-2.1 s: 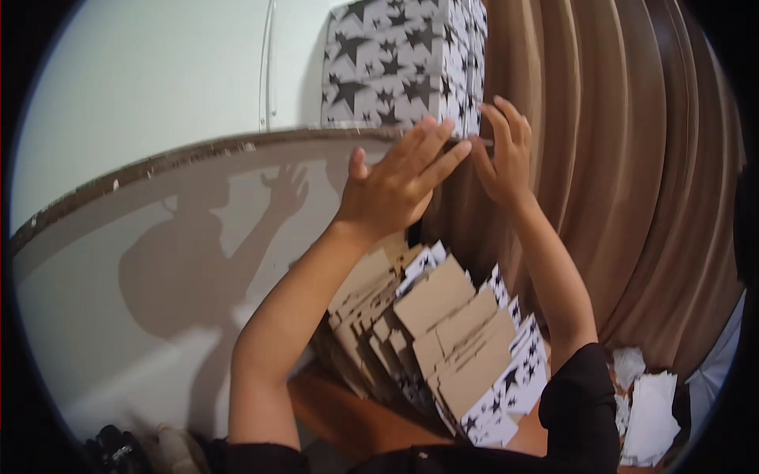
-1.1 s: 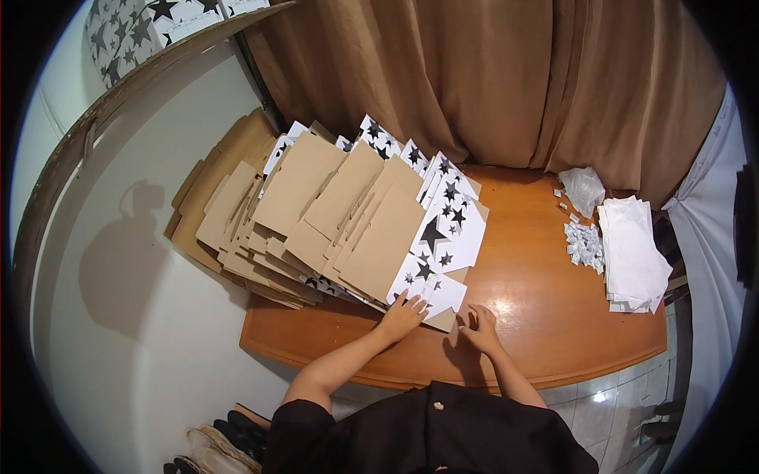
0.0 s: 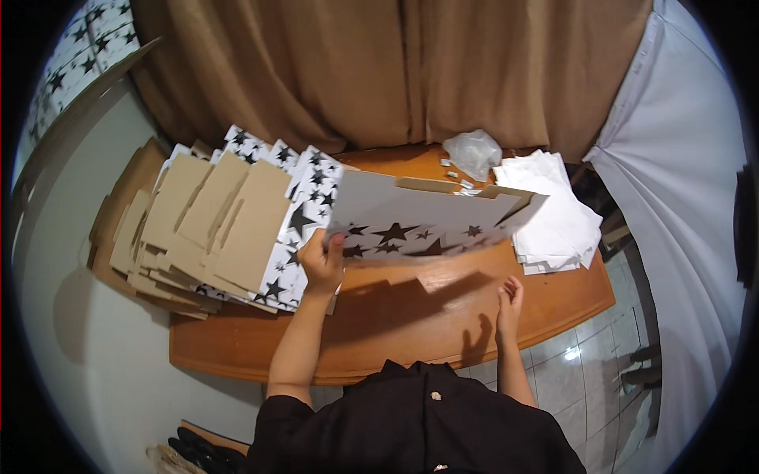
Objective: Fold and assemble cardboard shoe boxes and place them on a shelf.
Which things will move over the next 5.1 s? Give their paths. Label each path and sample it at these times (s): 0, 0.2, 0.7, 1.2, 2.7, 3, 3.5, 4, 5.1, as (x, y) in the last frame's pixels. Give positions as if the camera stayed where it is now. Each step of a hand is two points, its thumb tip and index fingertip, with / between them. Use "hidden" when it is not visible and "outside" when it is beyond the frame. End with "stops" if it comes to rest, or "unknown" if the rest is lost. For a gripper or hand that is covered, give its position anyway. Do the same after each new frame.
star-patterned cardboard shoe box: (425, 218) (454, 249) (442, 281) (422, 297) (448, 270) (445, 253) (427, 300) (430, 299) (439, 291)
left hand: (342, 235)/(336, 237) (346, 246)/(351, 242) (306, 282)/(334, 258) (332, 275)/(351, 276) (373, 230)/(380, 228) (355, 235)/(360, 234) (357, 279)/(359, 277) (345, 262)/(353, 260) (404, 297)/(419, 281)
right hand: (501, 290)/(508, 278) (553, 290)/(556, 279) (535, 292)/(521, 275) (512, 304)/(500, 283) (532, 239)/(523, 226) (537, 216)/(524, 202) (491, 284)/(484, 284) (510, 283)/(510, 281) (518, 278)/(517, 263)

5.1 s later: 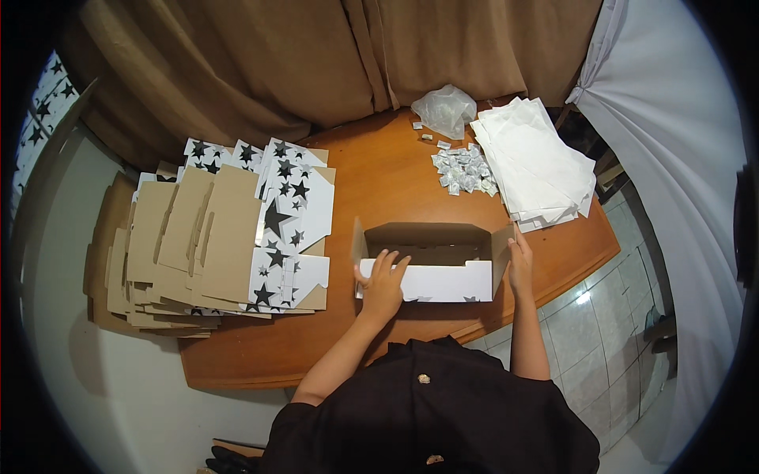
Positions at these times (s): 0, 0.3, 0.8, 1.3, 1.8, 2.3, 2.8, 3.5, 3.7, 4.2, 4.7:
star-patterned cardboard shoe box: (429, 265) (422, 259) (416, 262) (418, 260) (421, 263) (422, 264) (429, 262) (418, 250) (420, 267) stops
left hand: (393, 279)/(405, 260) (425, 259)/(416, 229) (357, 277)/(342, 258) (386, 291)/(385, 269) (381, 265)/(369, 242) (393, 257)/(360, 232) (377, 231)/(357, 230) (375, 297)/(346, 263) (375, 314)/(356, 291) (374, 312)/(376, 279) (410, 303)/(423, 282)
right hand: (511, 241)/(508, 223) (506, 247)/(486, 234) (462, 260)/(479, 230) (476, 243)/(479, 226) (469, 249)/(477, 236) (465, 255)/(488, 229) (494, 233)/(498, 228) (500, 282)/(495, 265) (496, 287)/(491, 278) (492, 297)/(485, 278) (445, 290)/(434, 283)

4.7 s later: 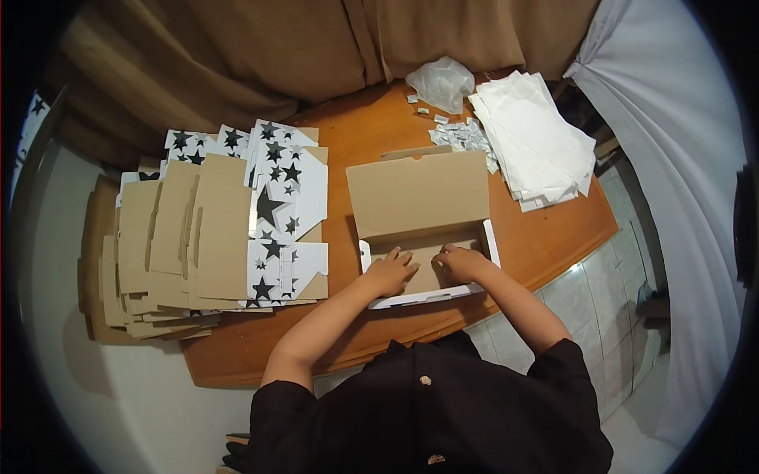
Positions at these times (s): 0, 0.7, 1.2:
right hand: (446, 271)/(435, 264) (438, 293)/(421, 264) (438, 276)/(423, 249)

